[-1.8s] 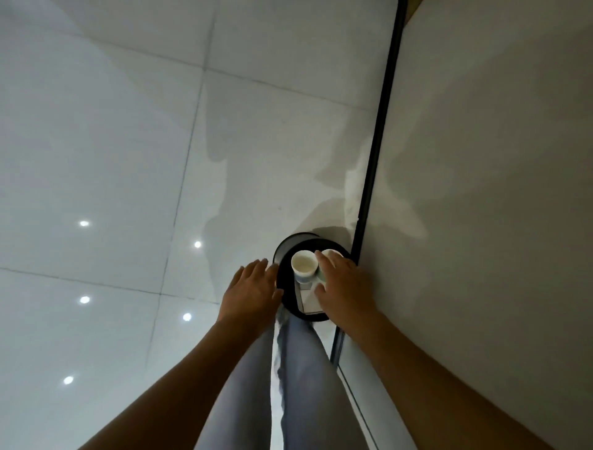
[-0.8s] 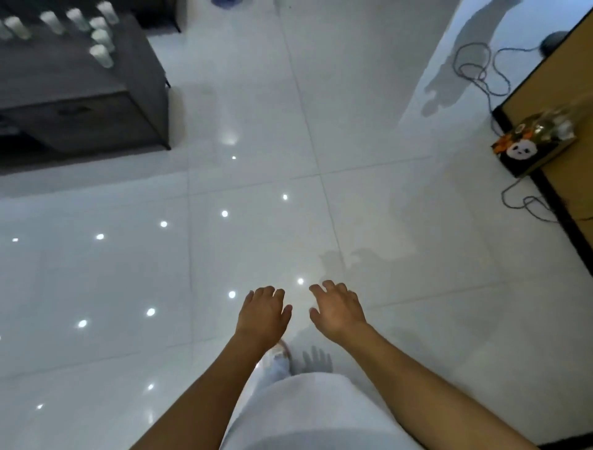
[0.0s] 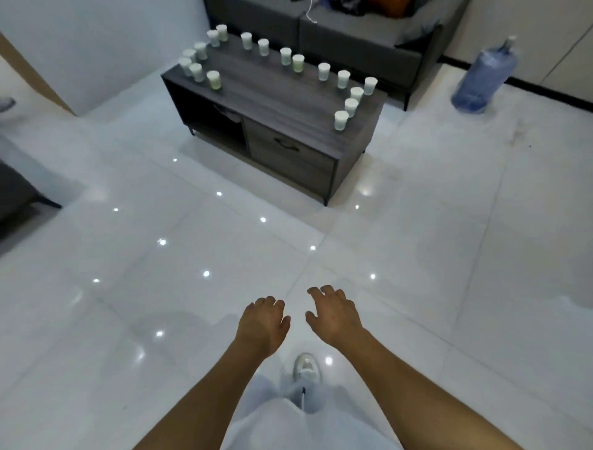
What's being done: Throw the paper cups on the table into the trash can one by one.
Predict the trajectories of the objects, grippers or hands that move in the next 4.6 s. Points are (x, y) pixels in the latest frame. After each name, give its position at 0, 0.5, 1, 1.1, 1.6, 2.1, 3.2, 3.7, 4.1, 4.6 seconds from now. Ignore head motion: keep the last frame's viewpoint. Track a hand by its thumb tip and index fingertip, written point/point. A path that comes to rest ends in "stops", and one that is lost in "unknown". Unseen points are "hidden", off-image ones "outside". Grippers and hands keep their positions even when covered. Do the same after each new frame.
white and blue paper cup: (196, 71) (196, 71) (196, 71) (196, 71) (196, 71) (196, 71) (198, 71) (200, 77) (198, 55) (200, 55)
white and green paper cup: (214, 80) (214, 80) (214, 80) (214, 80) (214, 80) (214, 80) (212, 80) (214, 86) (211, 64) (203, 71)
left hand: (289, 313)/(282, 302) (261, 193)/(256, 194) (240, 111)/(237, 116) (239, 99)/(236, 104) (223, 60)/(220, 66) (182, 42)/(180, 49) (196, 67)/(202, 59) (196, 71)/(202, 66) (193, 47)/(204, 45) (191, 46)/(205, 47)
right hand: (307, 309)/(310, 287) (274, 189)/(276, 177) (257, 114)/(261, 108) (255, 103)/(259, 98) (235, 56)/(238, 55) (196, 39)/(202, 39) (203, 70)/(210, 66) (206, 77)/(210, 73) (201, 51)/(212, 49) (194, 53)/(212, 55)

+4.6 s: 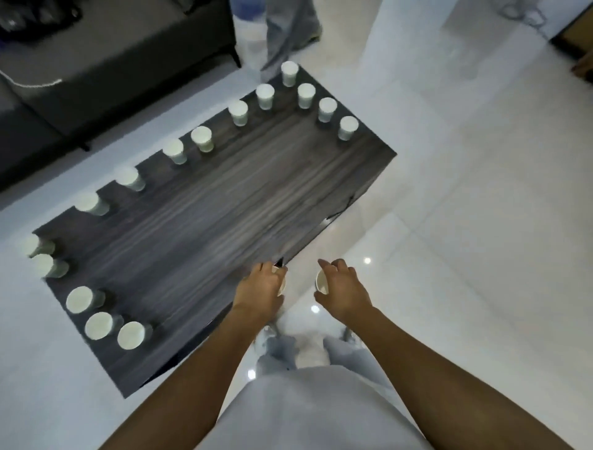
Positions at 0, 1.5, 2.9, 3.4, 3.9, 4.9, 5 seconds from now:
white and blue paper cup: (278, 279) outside outside outside outside outside outside
white and green paper cup: (323, 282) outside outside outside outside outside outside
left hand: (283, 291)/(284, 264) outside outside outside outside outside outside
right hand: (314, 288)/(320, 255) outside outside outside outside outside outside

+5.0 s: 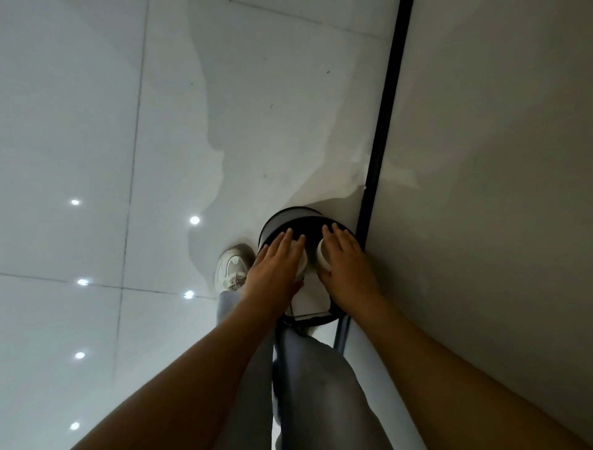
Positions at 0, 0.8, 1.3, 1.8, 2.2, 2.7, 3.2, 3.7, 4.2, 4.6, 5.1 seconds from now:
white and blue paper cup: (298, 263) (296, 248) stops

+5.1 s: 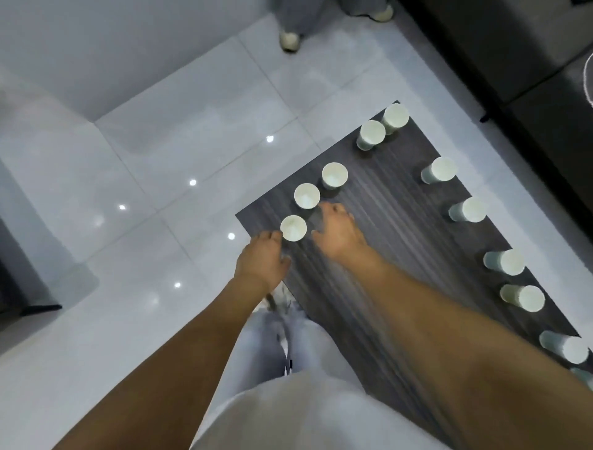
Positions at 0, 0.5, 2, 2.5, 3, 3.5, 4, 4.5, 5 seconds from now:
white paper cup: (294, 228) (297, 230) outside outside outside outside outside outside outside
white paper cup: (307, 196) (304, 196) outside outside outside outside outside outside outside
left hand: (287, 252)/(278, 235) (309, 237)/(291, 209) outside outside outside outside outside outside outside
right hand: (315, 229)/(321, 202) (298, 207)/(299, 182) outside outside outside outside outside outside outside

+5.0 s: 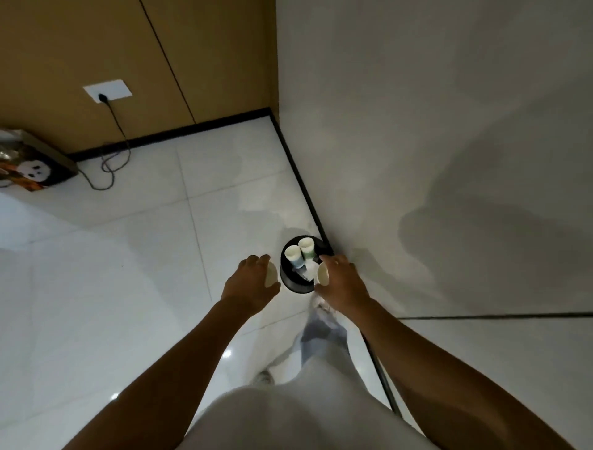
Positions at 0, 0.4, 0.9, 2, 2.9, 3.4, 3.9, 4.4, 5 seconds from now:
white paper cup: (270, 274) (283, 237) (283, 231) (288, 240) hidden hidden hidden hidden hidden
white paper cup: (322, 274) (326, 225) (308, 223) (301, 235) hidden hidden hidden hidden hidden
left hand: (280, 280)/(266, 254) (293, 236)/(275, 225) (290, 230)/(276, 223) (289, 247)/(279, 240) outside outside outside unknown
right hand: (313, 282)/(322, 254) (325, 230)/(322, 211) (305, 226)/(305, 214) (305, 244)/(298, 233) (201, 442)/(178, 434) outside outside unknown

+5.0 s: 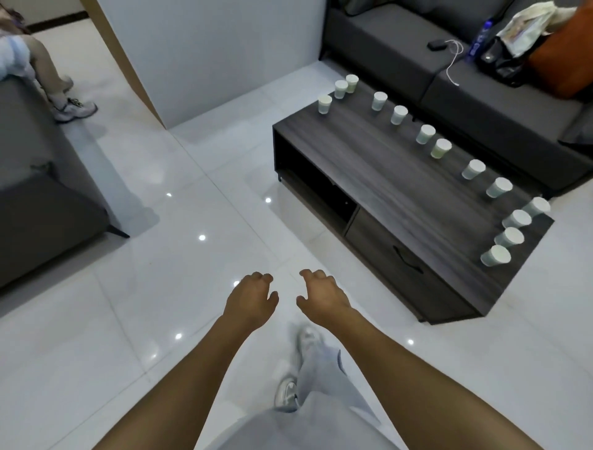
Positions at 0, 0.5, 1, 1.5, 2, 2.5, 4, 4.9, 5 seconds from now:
white paper cup: (341, 89) (341, 89) (341, 89) (341, 89) (341, 89) (341, 89) (342, 91) (308, 74) (291, 80)
white paper cup: (324, 104) (324, 104) (324, 104) (324, 104) (324, 104) (324, 104) (326, 104) (280, 78) (265, 82)
left hand: (275, 287)/(270, 273) (260, 157)/(256, 154) (228, 91)/(227, 92) (228, 47)/(229, 49) (262, 14)/(264, 17) (295, 2)/(300, 8) (337, 82)/(343, 94) (306, 68)/(308, 79) (290, 73)/(290, 85)
right hand: (301, 293)/(303, 269) (283, 162)/(286, 152) (251, 96)/(258, 91) (246, 56)/(254, 54) (276, 24)/(285, 26) (299, 18)/(311, 25) (326, 94)/(334, 105) (283, 69)/(283, 82) (266, 72)/(266, 86)

